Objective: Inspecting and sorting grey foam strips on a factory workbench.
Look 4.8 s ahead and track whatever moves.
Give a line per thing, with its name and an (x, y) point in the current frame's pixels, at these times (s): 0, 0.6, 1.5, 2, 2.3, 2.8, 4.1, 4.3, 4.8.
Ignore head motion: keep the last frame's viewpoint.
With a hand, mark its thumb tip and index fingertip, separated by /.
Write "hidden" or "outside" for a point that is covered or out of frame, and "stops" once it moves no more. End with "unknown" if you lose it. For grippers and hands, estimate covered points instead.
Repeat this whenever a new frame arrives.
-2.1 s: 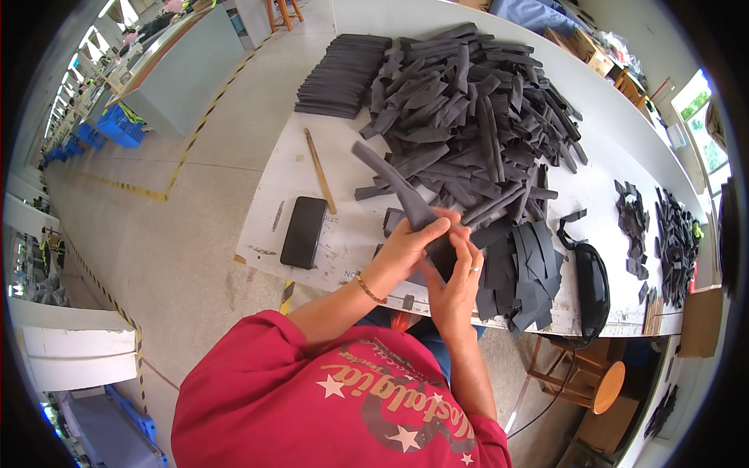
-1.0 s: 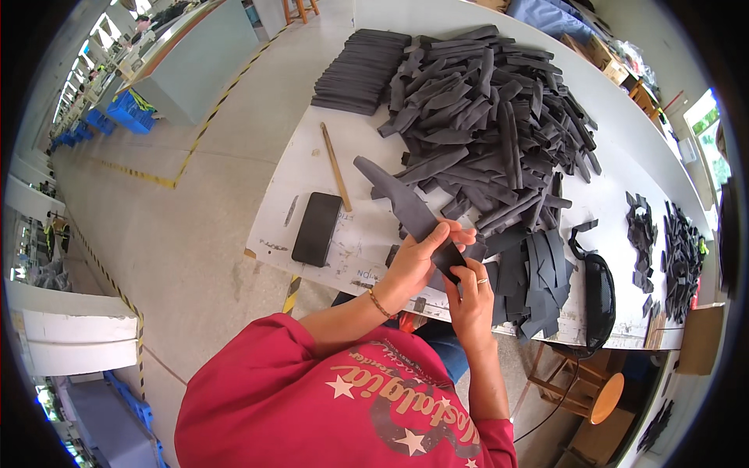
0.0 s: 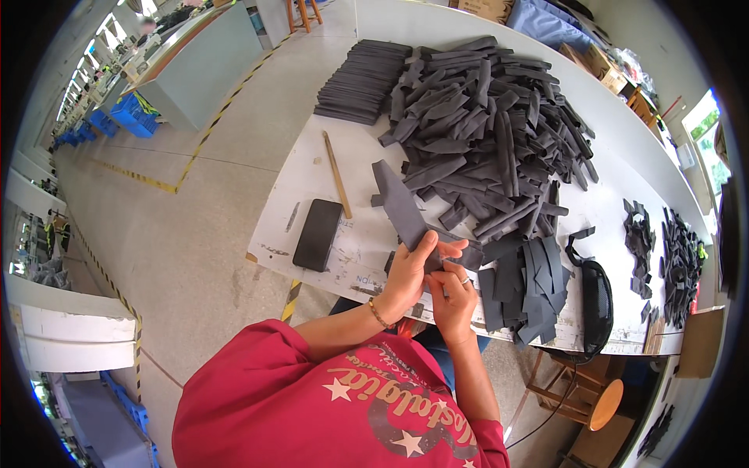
grey fabric sleeve: (406, 215) (402, 222) (399, 225) (399, 228) (402, 226) (424, 228) (434, 278) stops
left hand: (433, 232)/(447, 247) (422, 196)/(422, 201) (424, 219)/(439, 223) (426, 224)/(441, 229) (419, 219)/(446, 223) (413, 207)/(440, 201) (414, 276)/(413, 257) (416, 288)/(426, 261) (418, 233)/(418, 220)
right hand: (428, 278)/(436, 275) (432, 293)/(441, 291) (432, 280)/(441, 279) (431, 279)/(438, 277) (438, 272)/(445, 265) (464, 256)/(460, 252) (464, 287)/(467, 289) (464, 283)/(467, 285) (501, 280)/(507, 279)

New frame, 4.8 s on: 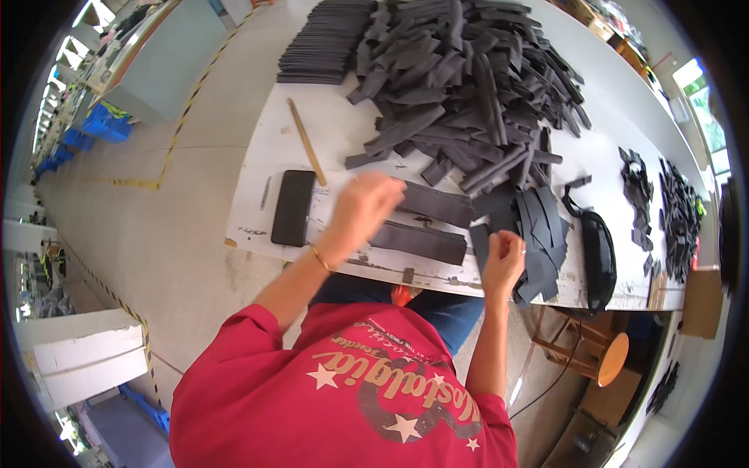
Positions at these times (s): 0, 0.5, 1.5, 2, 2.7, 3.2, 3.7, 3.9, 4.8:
grey fabric sleeve: (405, 129) (405, 134) (371, 138) (381, 157) (390, 170) (399, 175) (399, 173) (400, 174) (380, 162)
black insert strip: hidden hidden (464, 219) (421, 226) (452, 216) (455, 211) (450, 214) (449, 216) (429, 227)
left hand: (397, 194)/(397, 180) (387, 137)/(384, 130) (373, 150)/(377, 148) (407, 164)/(410, 160) (391, 156)/(405, 161) (405, 164)/(414, 172) (407, 163)/(415, 172) (409, 164)/(417, 173) (421, 178)/(436, 187)
right hand: (495, 236)/(502, 234) (547, 214)/(550, 213) (456, 237)/(470, 227) (414, 244)/(428, 214) (454, 234)/(461, 205) (455, 224)/(455, 202) (463, 227)/(457, 204) (464, 230)/(456, 207) (425, 236)/(439, 219)

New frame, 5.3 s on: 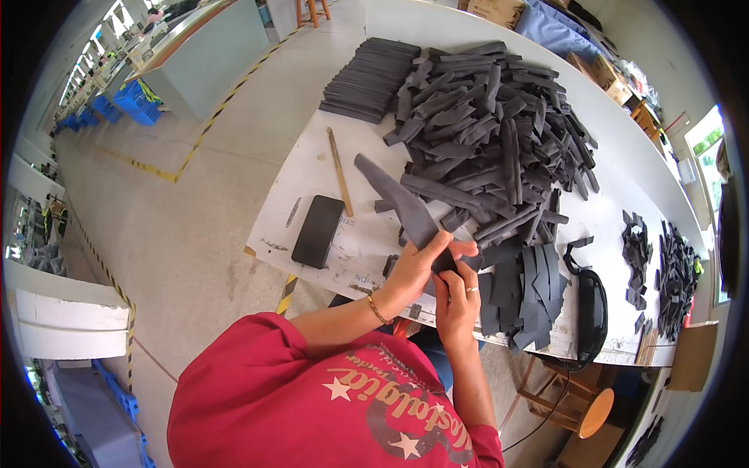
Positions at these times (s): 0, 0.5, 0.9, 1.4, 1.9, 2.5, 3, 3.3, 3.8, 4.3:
grey fabric sleeve: (405, 205) (408, 220) (408, 225) (404, 227) (405, 217) (438, 245) (445, 246) stops
grey fabric sleeve: (440, 192) (440, 192) (440, 192) (440, 192) (440, 192) (440, 192) (440, 192) (455, 202) (427, 169) (417, 196)
black insert strip: hidden hidden hidden hidden hidden hidden hidden hidden (552, 261) (483, 275)
left hand: (444, 231)/(453, 244) (430, 213)/(449, 217) (434, 232)/(456, 237) (435, 243)/(454, 252) (416, 212)/(441, 215) (406, 207)/(416, 206) (423, 177)/(425, 173) (428, 187)/(429, 183) (414, 177)/(412, 177) (413, 200)/(419, 196)
right hand: (438, 276)/(444, 271) (450, 288)/(456, 284) (445, 285)/(454, 285) (440, 283)/(446, 281) (456, 277)/(461, 276) (477, 260)/(476, 261) (481, 260)/(487, 259) (546, 267)/(550, 268) (555, 273)/(555, 268) (470, 280)/(487, 273)

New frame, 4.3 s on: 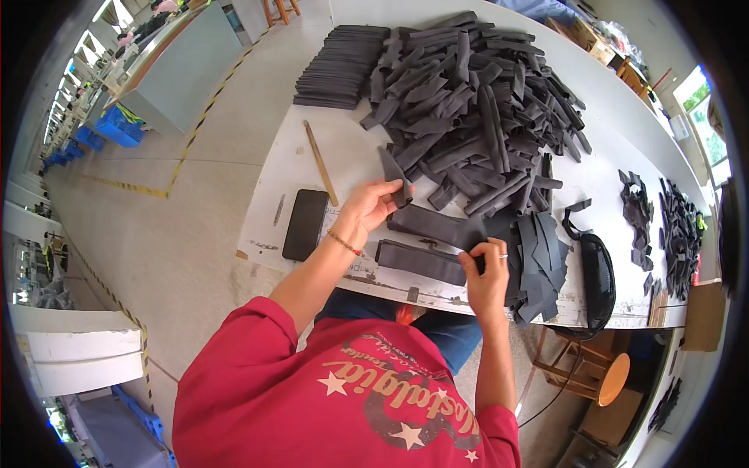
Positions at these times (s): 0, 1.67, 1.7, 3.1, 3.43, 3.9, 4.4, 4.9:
grey fabric sleeve: (396, 177) (366, 187) (369, 194) (346, 174) (365, 188) (360, 190) (358, 192) (357, 196)
black insert strip: (477, 250) (439, 235) (439, 237) (423, 237) (429, 250) hidden hidden hidden
left hand: (397, 181)/(403, 177) (432, 209)/(436, 181) (436, 209)/(441, 187) (415, 197)/(432, 207) (429, 217)/(451, 225) (411, 191)/(433, 199) (411, 205)/(432, 214) (410, 204)/(433, 211)
right hand: (465, 257)/(481, 248) (436, 247)/(450, 222) (434, 247)/(447, 222) (422, 252)/(429, 238) (422, 257)/(433, 241) (437, 257)/(445, 250) (431, 257)/(435, 250) (427, 251)/(431, 246)

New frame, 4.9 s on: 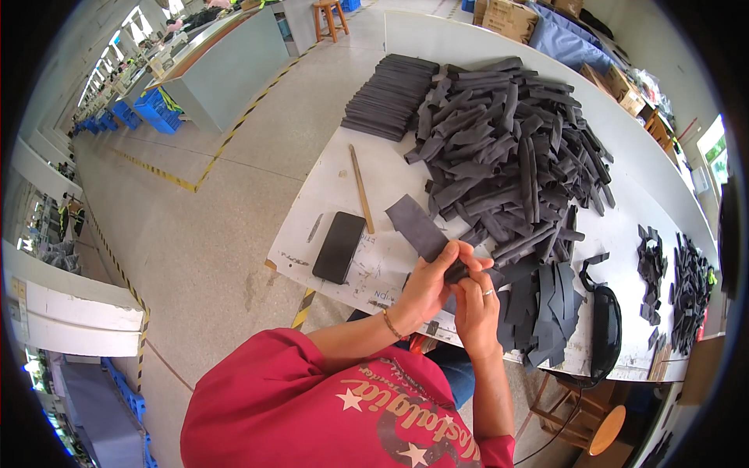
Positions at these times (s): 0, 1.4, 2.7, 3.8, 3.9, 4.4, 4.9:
grey fabric sleeve: (424, 235) (452, 298) (443, 297) stops
grey fabric sleeve: (455, 190) (455, 190) (412, 218) (430, 236) (430, 236) (430, 240) (415, 235)
black insert strip: hidden hidden (576, 271) (463, 282) (464, 281) (464, 282) (455, 286)
left hand: (447, 243)/(467, 251) (428, 278)/(424, 275) (407, 216)/(412, 216) (438, 233)/(445, 233) (437, 234)/(446, 234) (453, 250)/(455, 235) (454, 253)/(463, 258)
right hand: (455, 288)/(460, 283) (479, 307)/(487, 306) (578, 282)/(590, 267) (465, 295)/(468, 279) (468, 295)/(472, 279) (458, 293)/(474, 270) (449, 297)/(459, 289)

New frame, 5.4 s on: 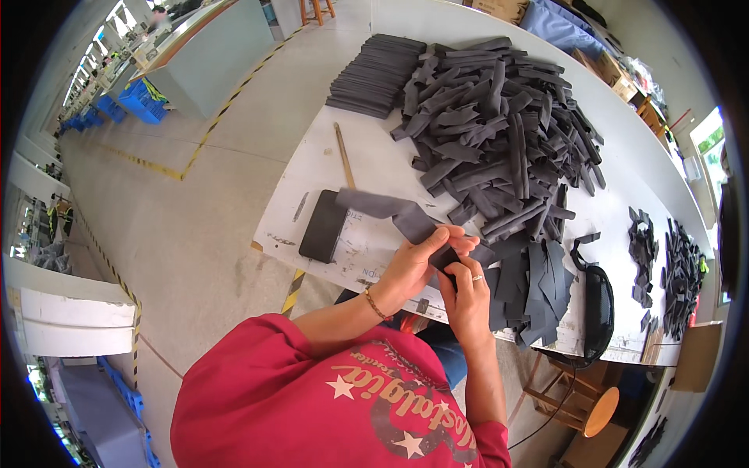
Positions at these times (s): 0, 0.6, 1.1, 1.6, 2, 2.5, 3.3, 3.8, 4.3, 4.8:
grey fabric sleeve: (398, 212) (411, 217) (410, 222) (411, 222) (412, 222) (417, 215) (425, 231) (415, 221) (415, 225) (452, 236)
left hand: (440, 229)/(459, 232) (453, 243)/(471, 248) (430, 222)/(452, 231) (433, 228)/(452, 238) (432, 224)/(456, 230) (422, 203)/(453, 199) (421, 207)/(434, 198) (429, 212)/(447, 206) (425, 210)/(447, 205) (432, 203)/(434, 202)
right hand: (442, 276)/(450, 269) (447, 279)/(454, 274) (452, 286)/(460, 281) (448, 279)/(454, 276) (445, 277)/(450, 271) (475, 259)/(478, 252) (472, 251)/(470, 253) (446, 261)/(447, 266) (459, 258)/(455, 262) (495, 244)/(493, 249)

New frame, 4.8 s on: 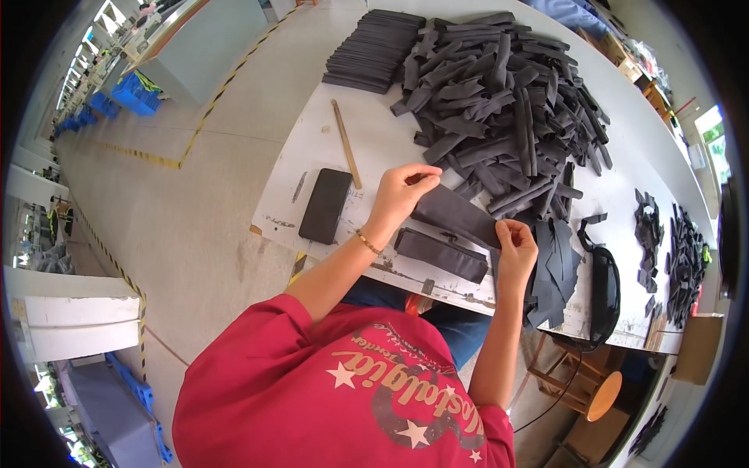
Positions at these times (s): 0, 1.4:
grey fabric sleeve: (456, 214) (467, 226)
left hand: (435, 180)/(437, 178) (449, 176)/(462, 176)
right hand: (501, 222)/(499, 227) (534, 246)/(537, 245)

